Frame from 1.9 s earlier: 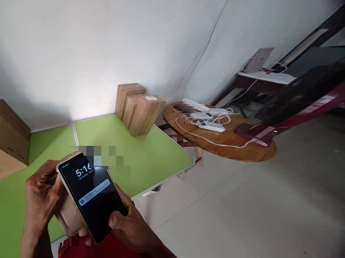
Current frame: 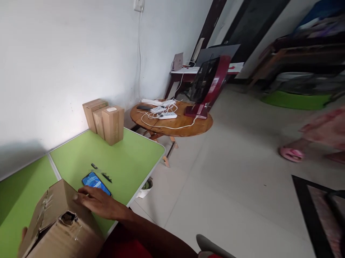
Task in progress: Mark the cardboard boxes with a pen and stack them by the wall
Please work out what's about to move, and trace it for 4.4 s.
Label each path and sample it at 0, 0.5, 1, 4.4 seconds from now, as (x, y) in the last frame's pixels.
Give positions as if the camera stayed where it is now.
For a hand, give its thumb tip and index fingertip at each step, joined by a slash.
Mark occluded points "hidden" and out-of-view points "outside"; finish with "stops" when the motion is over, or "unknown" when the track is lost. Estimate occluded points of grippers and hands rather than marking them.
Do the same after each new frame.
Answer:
taped brown cardboard box: (60, 226) (77, 190) (125, 138) (129, 135)
right hand: (71, 199)/(74, 197) (107, 177)/(94, 178) (133, 150)/(130, 138) (72, 228)/(68, 186)

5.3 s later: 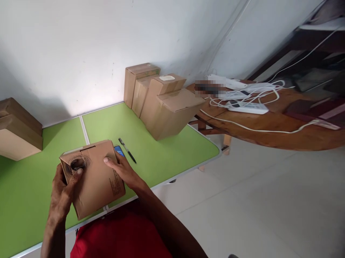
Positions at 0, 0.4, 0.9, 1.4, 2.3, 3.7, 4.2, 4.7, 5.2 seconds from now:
cardboard box with round hole and white label: (94, 178) (86, 174) (81, 176) (83, 173) (88, 175) (88, 175) (86, 173) (84, 174) (97, 156)
smartphone: (120, 152) (120, 152) (120, 152) (120, 152) (120, 152) (120, 152) (120, 152) (115, 161) (122, 155)
black pen: (127, 150) (127, 150) (127, 150) (127, 147) (91, 166) (133, 134) (129, 149) (135, 150) (135, 150)
left hand: (84, 167)/(75, 160) (82, 170)/(64, 162) (80, 172)/(59, 162) (81, 173)/(62, 165) (88, 173)/(72, 164) (84, 174)/(71, 169) (83, 173)/(70, 170) (87, 182)/(70, 170) (93, 159)/(85, 151)
right hand: (101, 157)/(105, 154) (83, 168)/(107, 136) (77, 168)/(101, 137) (128, 151)/(127, 151) (83, 166)/(81, 163) (127, 141)/(128, 147) (131, 155)/(134, 155) (116, 173)/(121, 164) (127, 165)/(125, 159)

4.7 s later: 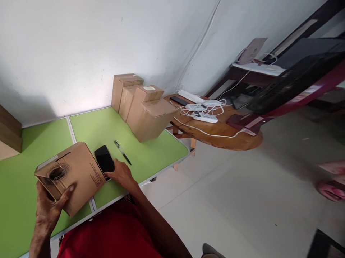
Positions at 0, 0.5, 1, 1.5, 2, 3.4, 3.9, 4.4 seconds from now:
cardboard box with round hole and white label: (72, 176) (86, 157) (100, 151) (73, 149) (64, 148) (185, 143) (174, 122) (165, 131)
smartphone: (105, 161) (118, 152) (88, 158) (99, 160) (106, 165) stops
left hand: (75, 185)/(56, 173) (82, 161)/(72, 154) (90, 172)/(82, 153) (73, 158)/(65, 156) (64, 158)/(53, 157) (159, 148)/(156, 140) (169, 132)/(151, 124) (21, 144)/outside
right hand: (103, 175)/(109, 166) (117, 165)/(114, 160) (85, 174)/(87, 164) (97, 169)/(96, 166) (102, 166)/(107, 169) (199, 140)/(196, 134) (189, 111)/(183, 120) (120, 147)/(118, 151)

